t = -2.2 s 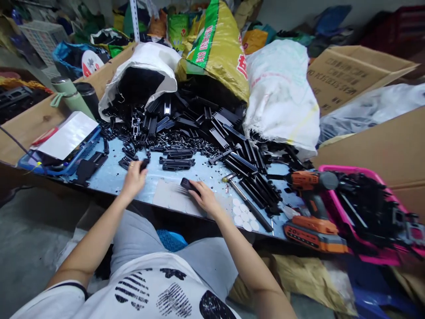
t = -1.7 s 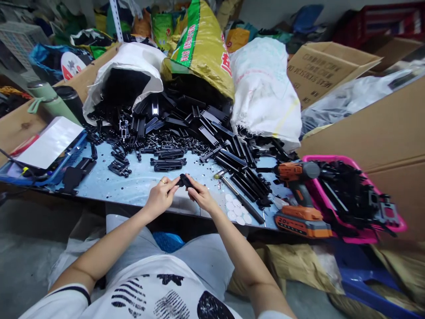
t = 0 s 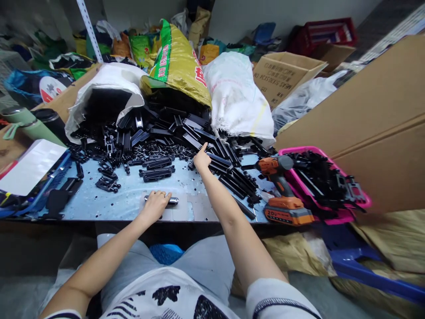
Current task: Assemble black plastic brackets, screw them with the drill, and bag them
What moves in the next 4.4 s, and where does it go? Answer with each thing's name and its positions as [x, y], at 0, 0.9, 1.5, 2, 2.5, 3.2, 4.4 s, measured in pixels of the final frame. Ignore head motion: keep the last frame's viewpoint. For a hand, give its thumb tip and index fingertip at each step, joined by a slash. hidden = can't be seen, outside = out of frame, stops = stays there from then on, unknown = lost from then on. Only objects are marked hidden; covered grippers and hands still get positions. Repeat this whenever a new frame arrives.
black plastic channel bracket: [165, 200] [160, 203] [158, 206] [164, 201] stops
long black plastic arm: hidden [183, 213] [185, 209] [190, 206] stops
left hand: [162, 198]/[170, 194] [180, 218]/[176, 200] [176, 213]/[173, 201] [148, 159]/[151, 156] unknown
right hand: [197, 156]/[209, 144] [186, 214]/[190, 210] [184, 211]/[189, 206] [188, 210]/[191, 204] [195, 164]/[194, 162] [182, 198]/[180, 196] [178, 202]/[179, 201]

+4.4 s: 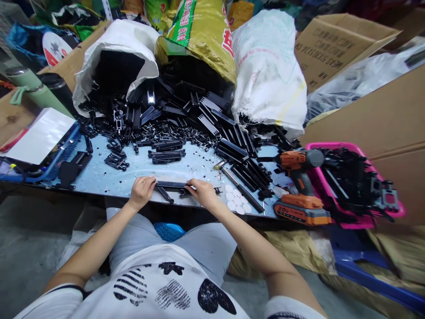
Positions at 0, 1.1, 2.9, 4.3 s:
black plastic channel bracket: [171, 184] [174, 188] [157, 165] [157, 165]
black plastic channel bracket: hidden hidden [212, 162] [188, 183]
short black plastic link: hidden hidden [108, 160] [175, 176]
left hand: [155, 183]/[157, 179] [179, 179]/[172, 183] [111, 158]/[103, 159] [176, 179]/[178, 169]
right hand: [187, 187]/[188, 186] [192, 197]/[199, 194] [212, 151]/[206, 154] [185, 174]/[181, 164]

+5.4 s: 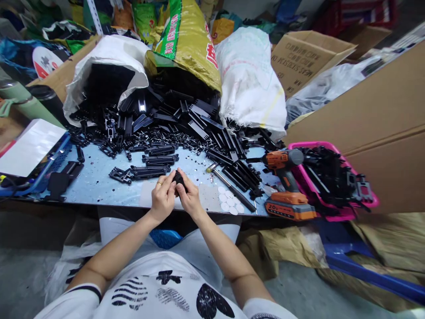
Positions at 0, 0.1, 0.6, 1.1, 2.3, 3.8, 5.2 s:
black plastic channel bracket: [179, 181] [179, 179] [175, 193] [174, 195] [170, 191] [164, 191] [175, 189]
short black plastic link: [174, 179] [175, 178] hidden hidden hidden hidden [164, 199]
long black plastic arm: hidden hidden hidden hidden [187, 204] [190, 194] [201, 196]
left hand: [172, 182]/[175, 170] [173, 181]/[178, 172] [171, 192]/[181, 187] [169, 191]/[176, 187] [173, 192]/[176, 187] [185, 199]/[180, 187] [198, 156]/[199, 156]
right hand: [179, 184]/[178, 168] [178, 185]/[178, 169] [234, 136]/[239, 134] [243, 139]/[247, 141] [192, 204]/[194, 201] [192, 195]/[195, 192] [216, 147]/[214, 145]

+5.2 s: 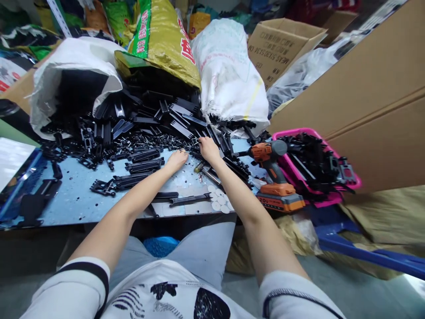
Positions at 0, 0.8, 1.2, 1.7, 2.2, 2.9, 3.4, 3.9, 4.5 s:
black plastic channel bracket: [163, 196] [163, 196] [163, 196] [162, 197] [161, 198] [155, 205] [163, 270] [138, 196] [124, 194]
long black plastic arm: [191, 199] [191, 199] [191, 199] [191, 199] [187, 199] [178, 207] [188, 276] hidden hidden
left hand: [183, 158]/[185, 158] [139, 193]/[140, 189] [140, 194]/[143, 192] [144, 198]/[149, 191] [165, 207]/[165, 193] [159, 210]/[150, 209] [128, 295]/[154, 239] [147, 203]/[135, 181] [89, 189]/[91, 180]
right hand: [199, 147]/[198, 145] [192, 148]/[194, 143] [179, 157]/[185, 159] [174, 191]/[176, 188] [176, 205]/[173, 196] [177, 214]/[186, 209] [157, 232]/[142, 218] [137, 162]/[143, 154] [165, 142]/[170, 135]

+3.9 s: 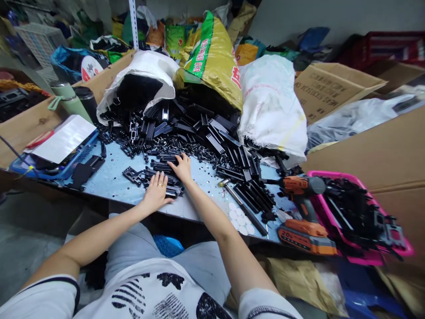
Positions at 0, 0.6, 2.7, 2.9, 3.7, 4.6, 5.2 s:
black plastic channel bracket: [165, 191] [153, 185] stops
black plastic channel bracket: hidden hidden hidden hidden [214, 139] [193, 197] [195, 204]
short black plastic link: hidden hidden [124, 173] [124, 173] [118, 168] [176, 193] [183, 194]
left hand: [172, 200]/[167, 177] [130, 173]/[132, 165] [121, 178]/[125, 163] [119, 175]/[122, 160] [114, 172]/[111, 167] [180, 199]/[178, 190] [184, 195]/[186, 190]
right hand: [171, 161]/[177, 155] [200, 149]/[206, 144] unknown

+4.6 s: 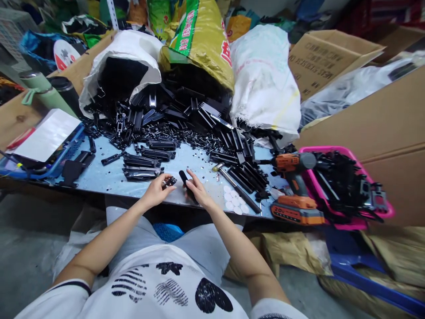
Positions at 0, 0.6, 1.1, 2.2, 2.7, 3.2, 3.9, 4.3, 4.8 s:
black plastic channel bracket: [187, 183] [190, 190] [193, 186] [182, 191] [177, 186] [175, 188] [170, 188] [186, 189] [186, 189]
short black plastic link: [169, 182] [176, 182] [184, 185] hidden hidden hidden hidden [176, 196] [176, 196]
long black plastic arm: hidden hidden hidden hidden [198, 187] [199, 202] [198, 196] [208, 200] [212, 200]
left hand: [174, 186]/[171, 178] [176, 182]/[179, 177] [181, 189]/[185, 179] [181, 188]/[191, 185] [186, 170]/[186, 165] [188, 185]/[190, 179] [189, 202]/[185, 190] [197, 149]/[199, 147] [188, 156]/[189, 153]
right hand: [187, 182]/[185, 172] [188, 183]/[186, 172] [190, 192]/[187, 175] [253, 139]/[257, 141] [207, 188]/[201, 186] [203, 206]/[200, 199] [200, 199]/[202, 194] [211, 200]/[210, 194] [215, 144]/[216, 141]

